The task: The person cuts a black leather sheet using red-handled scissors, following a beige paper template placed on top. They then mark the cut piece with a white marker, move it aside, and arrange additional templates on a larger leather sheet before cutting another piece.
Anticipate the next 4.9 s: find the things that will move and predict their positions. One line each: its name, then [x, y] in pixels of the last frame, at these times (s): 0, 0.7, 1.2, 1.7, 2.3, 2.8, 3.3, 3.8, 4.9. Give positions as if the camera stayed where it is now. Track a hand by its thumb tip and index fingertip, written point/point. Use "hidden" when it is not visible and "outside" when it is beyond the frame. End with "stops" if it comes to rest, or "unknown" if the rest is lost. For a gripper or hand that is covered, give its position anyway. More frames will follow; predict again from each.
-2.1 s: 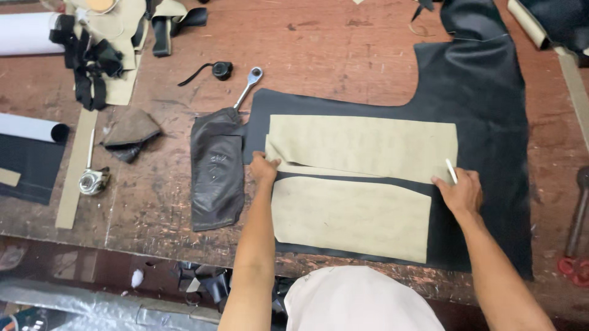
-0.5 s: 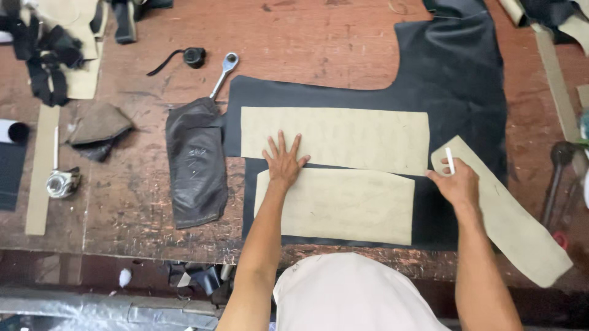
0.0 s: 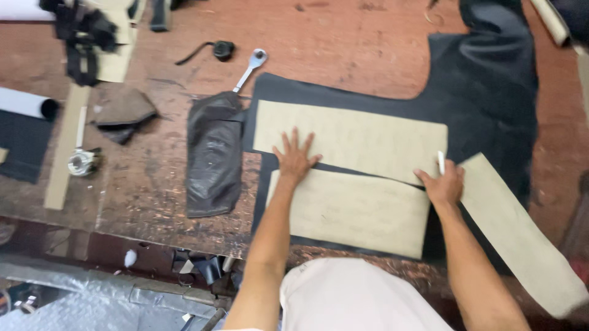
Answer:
white marker pencil: [442, 164] [448, 204] [444, 219] [439, 222] stops
wide beige template with curved edge: [348, 213] [350, 213] [342, 213] [332, 213] [338, 214] [337, 214] [332, 213] [331, 214] [335, 217]
left hand: [324, 155]/[313, 131] [289, 195]/[275, 183] [271, 215]/[260, 216] [260, 218]/[251, 219] [261, 218]/[255, 218] [259, 218]/[253, 219] [256, 220]/[250, 221] stops
right hand: [413, 171]/[441, 161] [419, 212]/[442, 207] [412, 228]/[440, 220] [403, 228]/[435, 219] [405, 229]/[438, 221] [403, 229]/[439, 220] [401, 230]/[438, 221] stops

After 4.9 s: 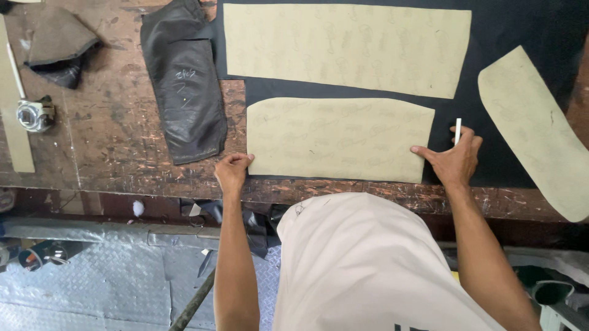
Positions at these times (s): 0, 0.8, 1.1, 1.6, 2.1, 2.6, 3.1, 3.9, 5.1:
white marker pencil: [457, 131] [464, 142] [460, 147] [461, 142] [445, 135] [446, 135] [446, 132] [441, 139] hidden
wide beige template with curved edge: [339, 140] [329, 138] [327, 139] [322, 138] [339, 139] [338, 139] [337, 138] [321, 131] [321, 131]
left hand: [251, 157]/[245, 156] [336, 163]/[333, 131] [360, 175]/[369, 129] [358, 172]/[355, 138] [354, 170]/[345, 142] [355, 168]/[346, 141] [356, 167]/[346, 139] [344, 174]/[334, 146] [300, 154]/[281, 137]
right hand: [412, 149]/[456, 132] [453, 148]/[464, 138] [455, 158]/[464, 145] [442, 152]/[457, 143] [416, 151]/[442, 141] [416, 150]/[443, 140] [417, 149]/[443, 138] [425, 149]/[440, 140] [540, 98]/[555, 92]

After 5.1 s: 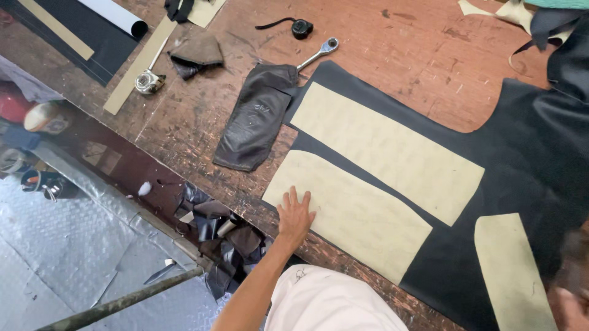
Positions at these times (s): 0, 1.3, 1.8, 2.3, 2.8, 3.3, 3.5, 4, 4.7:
white marker pencil: hidden [432, 305] outside outside outside [577, 330] [538, 302] [408, 251] [381, 269]
silver ratchet wrench: [318, 55] [318, 55] [318, 55] [318, 55] [318, 55] [318, 55] [318, 55] [318, 55] [339, 40]
left hand: [314, 215]/[307, 193] [309, 226]/[307, 209] [363, 239]/[356, 223] [362, 235]/[355, 220] [359, 232]/[351, 216] [369, 235]/[368, 224] [377, 241]/[373, 230] [345, 139]/[340, 136] [332, 42]/[331, 41]
right hand: [540, 277]/[555, 278] [428, 295]/[439, 297] outside outside outside outside [537, 310]/[542, 302] [405, 255]/[409, 247] [373, 265]/[383, 262]

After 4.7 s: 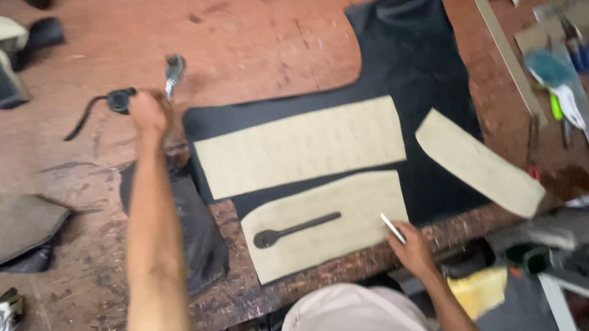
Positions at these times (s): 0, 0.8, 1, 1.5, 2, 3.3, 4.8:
white marker pencil: [393, 229] [449, 230] [452, 226] [466, 173] [486, 161] stops
silver ratchet wrench: [171, 81] [348, 212] [347, 211] [356, 211] stops
left hand: [169, 91]/[167, 90] [349, 216]/[350, 211] [350, 215]/[352, 208] [372, 230]/[373, 213] [374, 257]/[370, 253] [377, 184]/[377, 171] [388, 186]/[390, 169]
right hand: [389, 236]/[392, 225] [438, 235]/[439, 225] [441, 231]/[442, 222] [455, 180]/[460, 171] [534, 176]/[533, 171] [521, 171]/[528, 167] [520, 161]/[532, 158]

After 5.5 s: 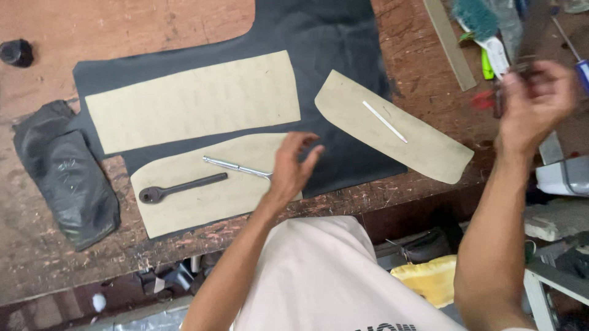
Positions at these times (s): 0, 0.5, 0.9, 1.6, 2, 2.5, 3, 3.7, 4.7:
red-handled scissors: [515, 78] [343, 193] [335, 208] [339, 244] [316, 232] [311, 225] [310, 224] [311, 221] [306, 206]
left hand: [323, 149]/[317, 136] [349, 187]/[351, 194] [346, 198]/[351, 201] [295, 196]/[293, 173] [292, 196]/[290, 170] [293, 196]/[290, 170] [294, 197]/[290, 169] [293, 197]/[290, 168] [284, 196]/[286, 150]
right hand: [504, 87]/[522, 73] [369, 208]/[359, 202] [349, 246]/[340, 233] [348, 270]/[346, 264] [327, 258]/[326, 250] [320, 254]/[320, 248] [318, 254]/[320, 247] [319, 249]/[319, 242] [314, 234]/[316, 228]

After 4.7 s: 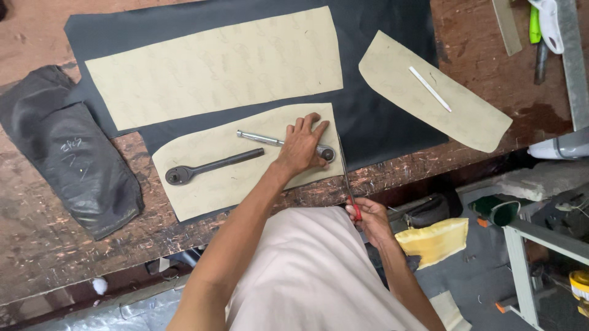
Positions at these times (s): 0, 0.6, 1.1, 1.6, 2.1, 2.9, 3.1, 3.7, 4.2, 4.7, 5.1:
red-handled scissors: [347, 179] [344, 168] [343, 158] [342, 152] [342, 149] [342, 146] [346, 144] [368, 124] [376, 105] [375, 99] [366, 96]
left hand: [324, 169]/[326, 121] [319, 162]/[324, 115] [318, 158]/[324, 111] [320, 158]/[323, 111] [320, 157]/[322, 111] [320, 158]/[323, 110] [321, 160]/[324, 112] [342, 162]/[328, 114] [352, 156]/[329, 112] stops
right hand: [348, 207]/[348, 201] [346, 196]/[346, 190] [346, 185]/[345, 181] [344, 179]/[345, 174] [345, 178]/[345, 173] [345, 173]/[344, 169] [351, 170]/[350, 167] [387, 141]/[384, 137] [404, 113]/[400, 111] [407, 104]/[401, 101] [398, 101]/[392, 98]

